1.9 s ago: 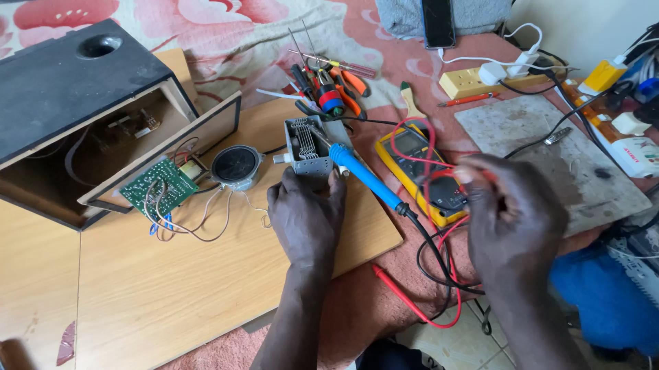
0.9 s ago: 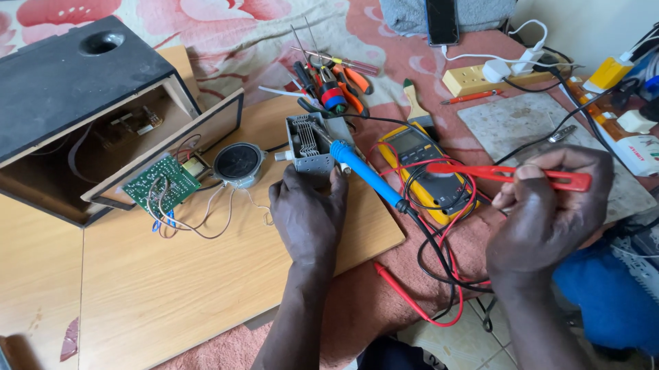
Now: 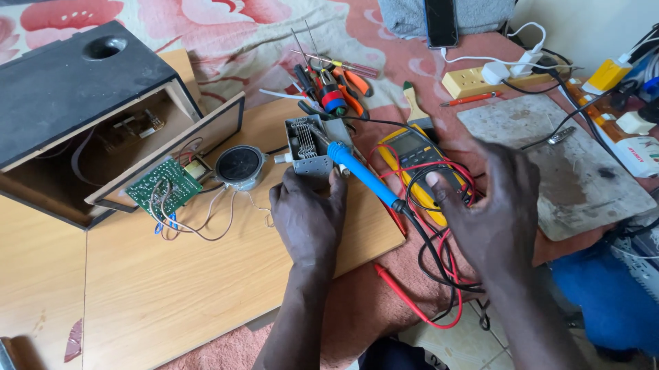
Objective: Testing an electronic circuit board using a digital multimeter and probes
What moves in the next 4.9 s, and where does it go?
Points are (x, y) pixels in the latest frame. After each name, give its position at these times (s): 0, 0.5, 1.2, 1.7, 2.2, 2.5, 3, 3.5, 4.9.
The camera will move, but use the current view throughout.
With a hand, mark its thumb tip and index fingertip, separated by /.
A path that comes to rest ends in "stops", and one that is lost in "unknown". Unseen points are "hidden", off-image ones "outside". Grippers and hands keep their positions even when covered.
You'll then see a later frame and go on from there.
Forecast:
yellow digital multimeter: (424, 175) (422, 171) (475, 175) (575, 135) (482, 160) (451, 200) (441, 220) (418, 225) (193, 232)
blue soldering iron: (359, 171) (359, 171) (359, 171) (359, 171) (359, 171) (359, 171) (359, 171) (359, 171) (352, 187)
left hand: (336, 172)/(307, 182) (336, 173)/(304, 180) (338, 173)/(309, 184) (344, 180)/(302, 175) (342, 181)/(305, 188) (320, 195)/(314, 209) (375, 222)/(356, 214) (368, 205)/(339, 210) (127, 213)/(153, 209)
right hand: (439, 174)/(469, 142) (415, 209)/(453, 166) (525, 189)/(517, 179) (647, 167)/(586, 132) (539, 184)/(508, 149) (484, 215)/(464, 181) (480, 228)/(489, 197) (435, 268)/(437, 199) (374, 202)/(376, 183)

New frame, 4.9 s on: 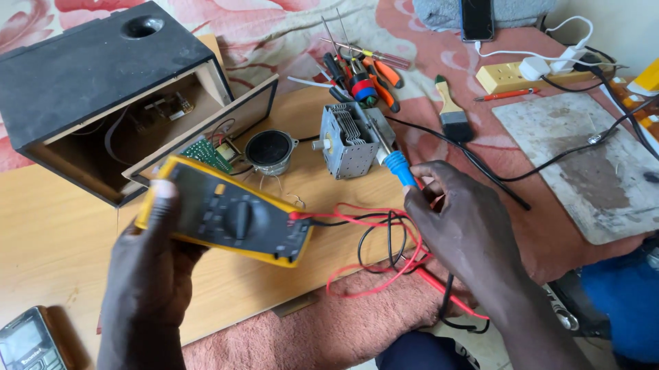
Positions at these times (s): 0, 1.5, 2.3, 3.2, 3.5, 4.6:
yellow digital multimeter: (229, 212) (214, 288) (201, 291) (169, 292) (130, 301) (143, 301)
red test probe with lead: (432, 282) (432, 282) hidden (264, 182) (231, 195) (327, 266)
black test probe with lead: hidden hidden hidden (452, 290) (386, 262) (416, 281)
left hand: (165, 189)/(187, 187) (184, 210)/(147, 258) (421, 288)/(424, 277) (240, 218)/(256, 190) (210, 230)/(224, 207) (320, 251)/(309, 224)
right hand: (410, 192)/(412, 173) (407, 179)/(403, 151) (410, 177)/(405, 151) (415, 178)/(405, 155) (417, 179)/(405, 156) (398, 178)/(406, 144)

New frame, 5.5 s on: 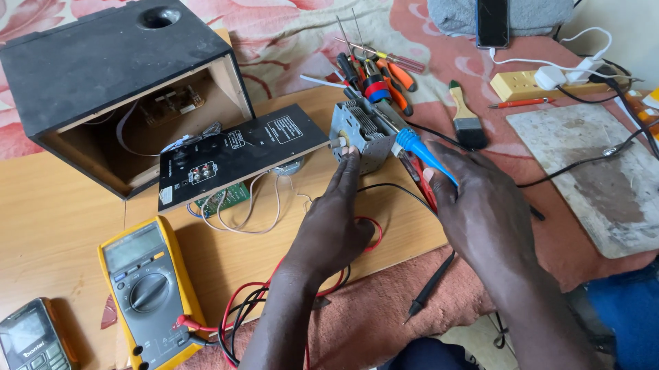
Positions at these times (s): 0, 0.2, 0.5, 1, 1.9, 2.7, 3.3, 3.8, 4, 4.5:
red test probe with lead: hidden hidden hidden (342, 266) (369, 266) (366, 262) (371, 270) (385, 270) (383, 277) (377, 269)
black test probe with lead: (429, 288) (429, 288) (429, 288) (429, 288) (429, 288) (408, 273) (424, 264) (436, 258) (432, 267) (430, 278)
left hand: (360, 227)/(355, 149) (361, 229)/(355, 151) (362, 227)/(355, 153) (342, 256)/(337, 194) (359, 272)/(310, 249) (314, 255)/(329, 246) (326, 258)/(330, 248) (339, 293)/(355, 305) (358, 276)/(356, 271) (339, 267)/(344, 273)
right hand: (433, 175)/(429, 139) (433, 166)/(424, 135) (427, 165)/(419, 129) (387, 213)/(390, 212) (407, 279)/(405, 266) (390, 256)/(414, 226) (395, 264)/(420, 241) (417, 247)/(453, 192) (403, 244)/(421, 226) (412, 233)/(438, 221)

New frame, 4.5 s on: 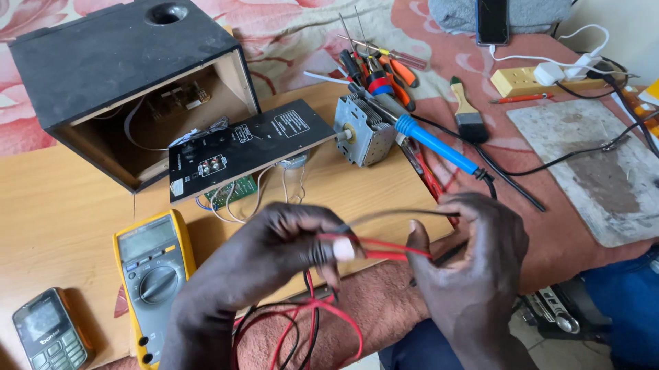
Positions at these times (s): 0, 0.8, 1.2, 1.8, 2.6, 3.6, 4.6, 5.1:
red test probe with lead: (386, 255) (445, 236) (414, 222) (444, 184) (397, 216) (319, 287) (294, 319) (314, 304)
black test probe with lead: (438, 262) (429, 288) (423, 284) (434, 290) hidden (382, 269) (372, 258) (266, 280)
left hand: (351, 251)/(356, 258) (324, 198)/(321, 209) (277, 166)/(292, 180) (309, 242)/(306, 245) (311, 225)/(308, 232) (334, 230)/(318, 241) (331, 226)/(322, 258) (333, 243)/(338, 229)
right hand: (419, 221)/(445, 208) (418, 217)/(452, 204) (397, 234)/(411, 230) (453, 195)/(448, 181) (389, 239)/(384, 239) (274, 349)/(262, 327) (312, 249)/(297, 261) unknown

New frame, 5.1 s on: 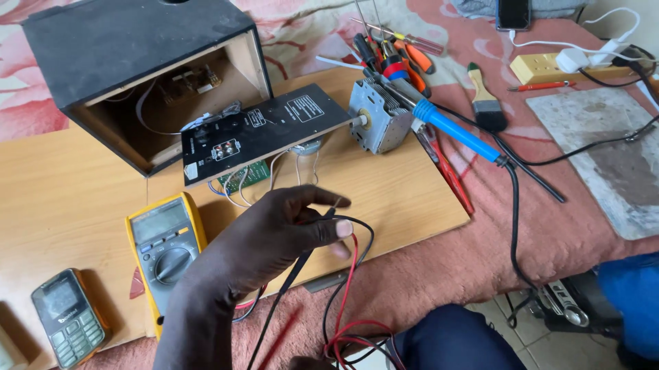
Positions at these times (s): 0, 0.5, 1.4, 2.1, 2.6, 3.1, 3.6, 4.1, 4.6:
red test probe with lead: (327, 290) (339, 280) (287, 186) (193, 161) (214, 193) (175, 202) (240, 210) (250, 209) (240, 212)
black test probe with lead: (303, 259) (279, 316) (289, 262) (288, 182) (236, 142) (196, 140) (295, 199) (312, 184) (303, 205)
small grey metal blade: (325, 282) (325, 282) (325, 282) (325, 282) (325, 282) (338, 230) (348, 188) (351, 192) (355, 196)
left hand: (350, 229)/(354, 215) (331, 227)/(337, 223) (287, 195)/(279, 202) (228, 150)/(262, 137) (253, 157)/(270, 155) (208, 142)/(244, 149) (287, 161)/(309, 164) (287, 164)/(268, 217) (270, 165)/(277, 228)

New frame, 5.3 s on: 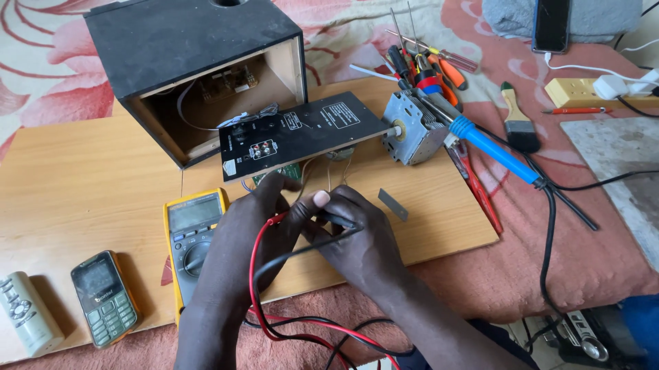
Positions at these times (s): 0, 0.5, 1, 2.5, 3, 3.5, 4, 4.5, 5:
yellow digital multimeter: (194, 257) (194, 257) (194, 257) (267, 262) (310, 249) (308, 250) (308, 250) (310, 250) (309, 244)
red test probe with lead: (280, 218) (324, 205) (341, 202) (339, 198) (374, 184) (336, 213) (345, 201) (341, 205) (371, 205)
black test probe with lead: (338, 220) (339, 231) (344, 220) (357, 220) (387, 200) (350, 229) (352, 217) (351, 219) (367, 214)
black speaker panel with green circuit board: (301, 135) (299, 133) (277, 128) (272, 123) stops
left hand: (325, 194)/(304, 191) (246, 205)/(244, 153) (253, 152)/(254, 135) (246, 212)/(234, 211) (279, 207)/(262, 214) (268, 207)/(257, 222) (293, 248)/(296, 236) (310, 251)/(319, 240) (308, 244)/(315, 232)
right hand: (303, 217)/(311, 216) (310, 212)/(314, 214) (317, 204)/(317, 203) (322, 193)/(318, 203) (366, 171)/(351, 184) (324, 209)/(310, 199) (326, 195)/(319, 197) (328, 197)/(320, 197) (364, 184)/(343, 198)

